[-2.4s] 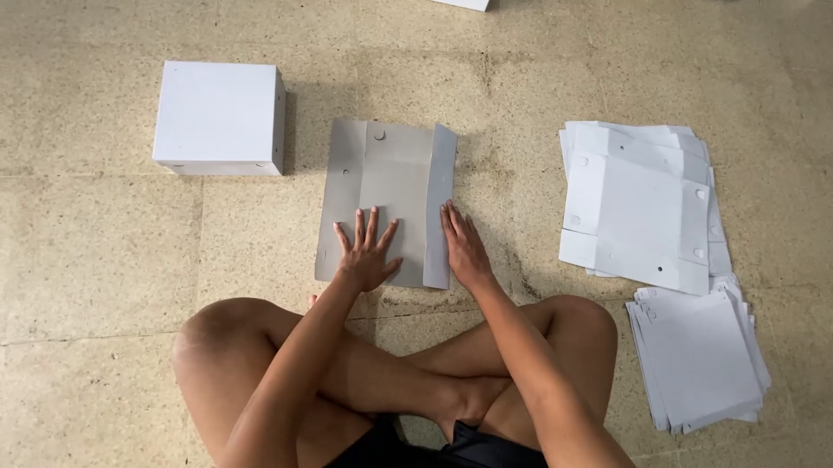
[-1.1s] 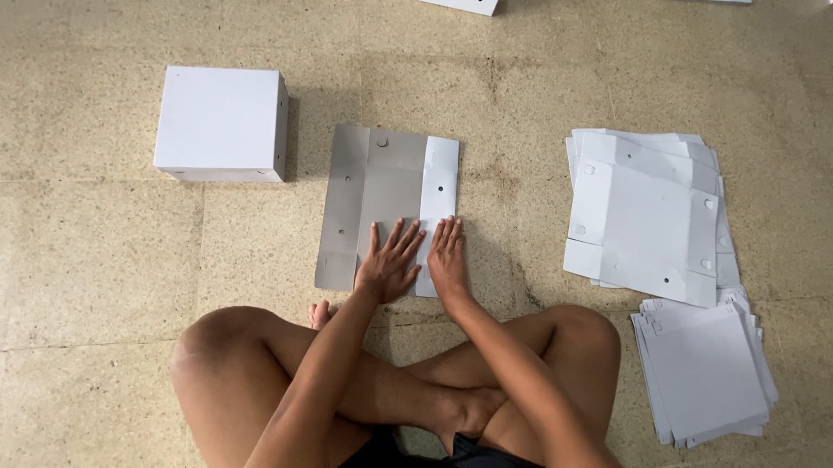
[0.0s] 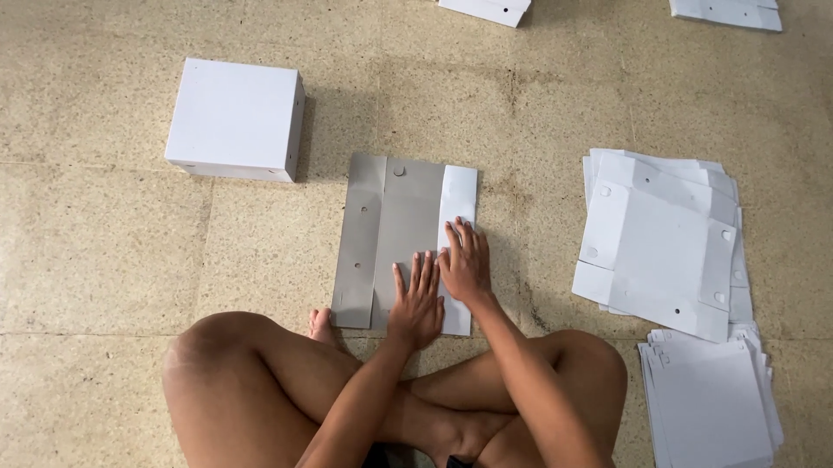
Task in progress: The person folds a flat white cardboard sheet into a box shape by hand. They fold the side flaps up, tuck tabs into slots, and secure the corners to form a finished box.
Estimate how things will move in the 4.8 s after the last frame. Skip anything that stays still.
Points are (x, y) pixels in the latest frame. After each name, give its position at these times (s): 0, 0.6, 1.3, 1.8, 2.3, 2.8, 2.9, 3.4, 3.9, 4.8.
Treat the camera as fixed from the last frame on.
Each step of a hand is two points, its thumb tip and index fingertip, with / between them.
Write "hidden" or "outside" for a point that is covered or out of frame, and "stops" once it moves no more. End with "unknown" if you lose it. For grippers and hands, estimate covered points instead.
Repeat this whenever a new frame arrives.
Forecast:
white and grey cardboard box blank: (411, 244) (415, 248) (421, 251) (417, 247) (428, 250) (432, 247) (431, 247) (433, 243) stops
left hand: (441, 300)/(439, 264) (442, 302)/(444, 263) (446, 302)/(448, 266) (346, 269)/(322, 259) (412, 279)/(401, 242) (404, 251)/(404, 254) (404, 246)/(401, 248) (416, 235)/(410, 206) (422, 228)/(414, 186) (423, 228)/(415, 186)
right hand: (442, 249)/(445, 224) (446, 222)/(459, 192) (450, 292)/(452, 260) (449, 297)/(455, 264) (455, 285)/(454, 257) (463, 258)/(454, 253) (468, 255)/(457, 255) (465, 225)/(457, 219) (450, 221)/(463, 187) (449, 223)/(464, 188)

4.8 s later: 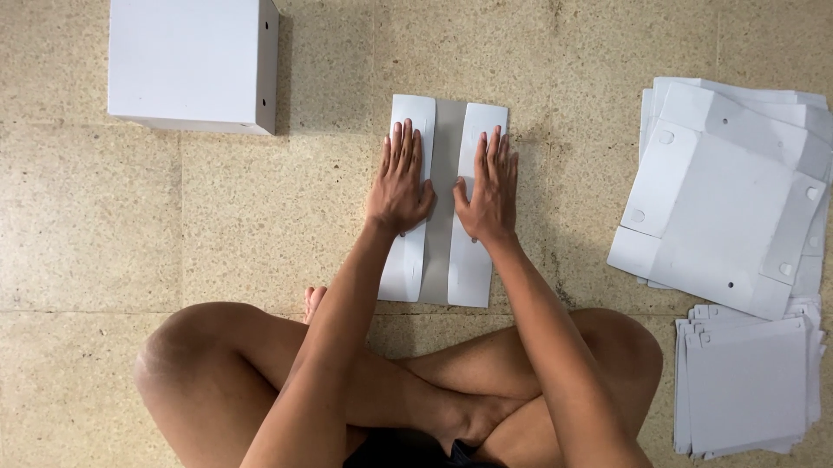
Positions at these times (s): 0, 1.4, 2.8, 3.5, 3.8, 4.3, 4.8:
white and grey cardboard box blank: (442, 202) (446, 230) (442, 217) (443, 231) (437, 231) (441, 227) (446, 222)
left hand: (429, 185)/(419, 132) (371, 274)/(395, 246) (381, 269)/(390, 261) (408, 291)/(384, 242) (377, 266)/(371, 231) (377, 270)/(374, 232) (368, 271)/(359, 223)
right hand: (460, 180)/(480, 135) (472, 284)/(470, 264) (455, 302)/(466, 268) (437, 318)/(474, 265) (425, 334)/(476, 271) (434, 316)/(476, 267) (491, 297)/(497, 262)

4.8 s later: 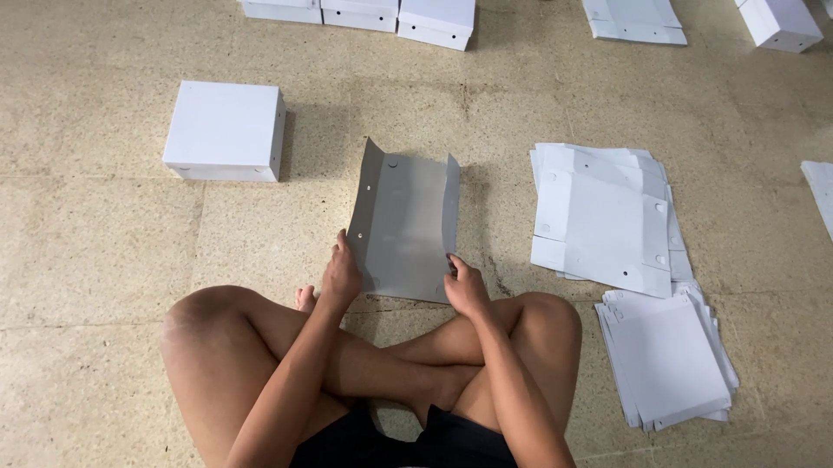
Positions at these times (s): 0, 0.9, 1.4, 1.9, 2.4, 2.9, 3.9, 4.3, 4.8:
left hand: (351, 271)/(344, 234) (360, 275)/(367, 249) (341, 263)/(353, 255) (339, 254)/(356, 236) (372, 283)/(355, 265) (373, 304)/(355, 254) (357, 253)/(386, 228) (359, 265)/(384, 242) (380, 276)/(397, 255)
right hand: (446, 277)/(449, 257) (468, 297)/(461, 250) (447, 277)/(450, 252) (458, 252)/(460, 246) (435, 265)/(455, 260) (446, 269)/(458, 255) (442, 252)/(443, 230) (444, 253)/(455, 239) (421, 257)/(439, 260)

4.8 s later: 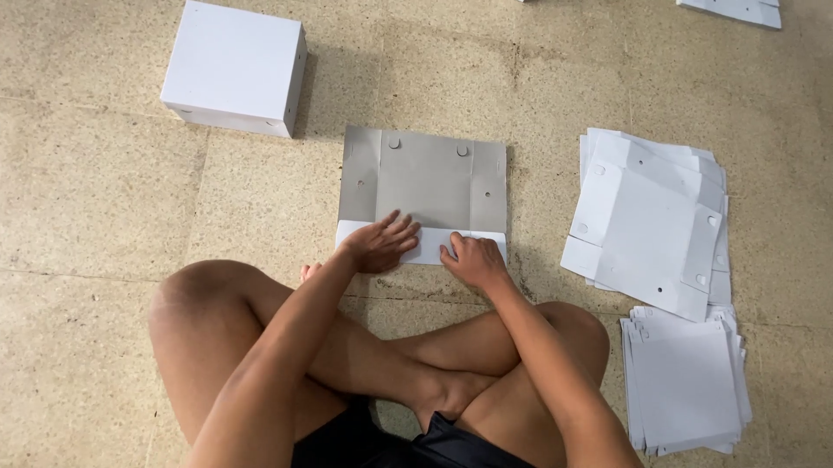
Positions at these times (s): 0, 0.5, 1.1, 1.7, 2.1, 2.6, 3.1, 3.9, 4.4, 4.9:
left hand: (393, 261)/(414, 240) (408, 250)/(432, 222) (405, 237)/(420, 201) (406, 243)/(423, 203) (408, 244)/(421, 205) (409, 243)/(422, 207) (411, 243)/(424, 207) (410, 241)/(426, 204) (410, 241)/(426, 204) (405, 239)/(420, 211)
right hand: (442, 247)/(460, 253) (435, 228)/(445, 235) (429, 202)/(419, 225) (421, 194)/(413, 188) (420, 198)/(417, 194) (421, 198)/(416, 192) (424, 202)/(420, 187) (461, 234)/(470, 241) stops

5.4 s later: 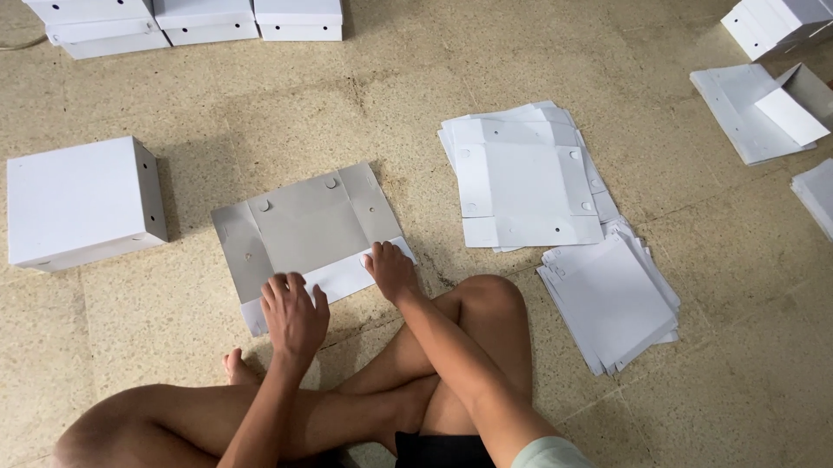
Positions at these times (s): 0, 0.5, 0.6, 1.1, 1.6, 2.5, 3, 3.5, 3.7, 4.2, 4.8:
white and grey cardboard box blank: (314, 248) (312, 248) (312, 248) (312, 249) (311, 249) (312, 247) (322, 232) (322, 235) (322, 237) (315, 237) (299, 226)
left hand: (317, 291)/(302, 290) (325, 299)/(289, 291) (327, 299)/(286, 289) (331, 301)/(290, 290) (331, 301)/(291, 289) (330, 303)/(292, 287) (339, 299)/(301, 270) (367, 304)/(317, 273) (362, 303)/(315, 270) (317, 310)/(299, 272) (303, 316)/(288, 267)
right hand: (364, 259)/(377, 258) (366, 256)/(378, 256) (366, 256)/(378, 258) (370, 259)/(376, 257) (371, 257)/(368, 236) (371, 259)/(370, 233) (360, 264)/(385, 246) (352, 265)/(358, 261) (379, 249)/(379, 238) (390, 255)/(415, 226) (383, 262)/(384, 263)

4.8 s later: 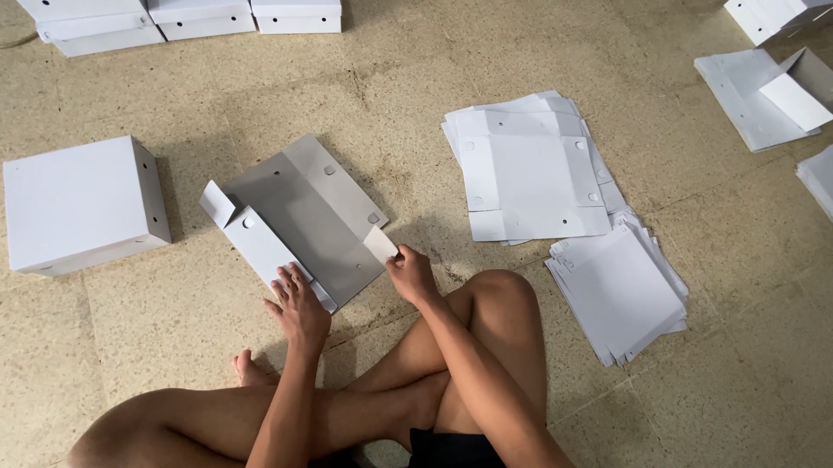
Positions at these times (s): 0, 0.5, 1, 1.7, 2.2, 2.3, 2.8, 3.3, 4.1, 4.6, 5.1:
white and grey cardboard box blank: (302, 225) (301, 220) (313, 216) (317, 215) (312, 230) (315, 233) (316, 234) (305, 247) (319, 249) (322, 250) (314, 250)
left hand: (309, 316)/(291, 267) (312, 317)/(293, 267) (314, 317)/(304, 262) (344, 284)/(319, 263) (355, 283)/(311, 259) (355, 282)/(314, 262) (356, 285)/(316, 263) (354, 290)/(326, 253) (360, 298)/(343, 266) stops
right hand: (389, 260)/(389, 260) (386, 253)/(384, 232) (390, 250)/(394, 225) (373, 277)/(366, 270) (367, 284)/(355, 288) (381, 269)/(371, 248) (376, 262)/(385, 224) (349, 281)/(337, 257) (373, 272)/(371, 272) (359, 214)/(361, 213) (350, 224)/(347, 214)

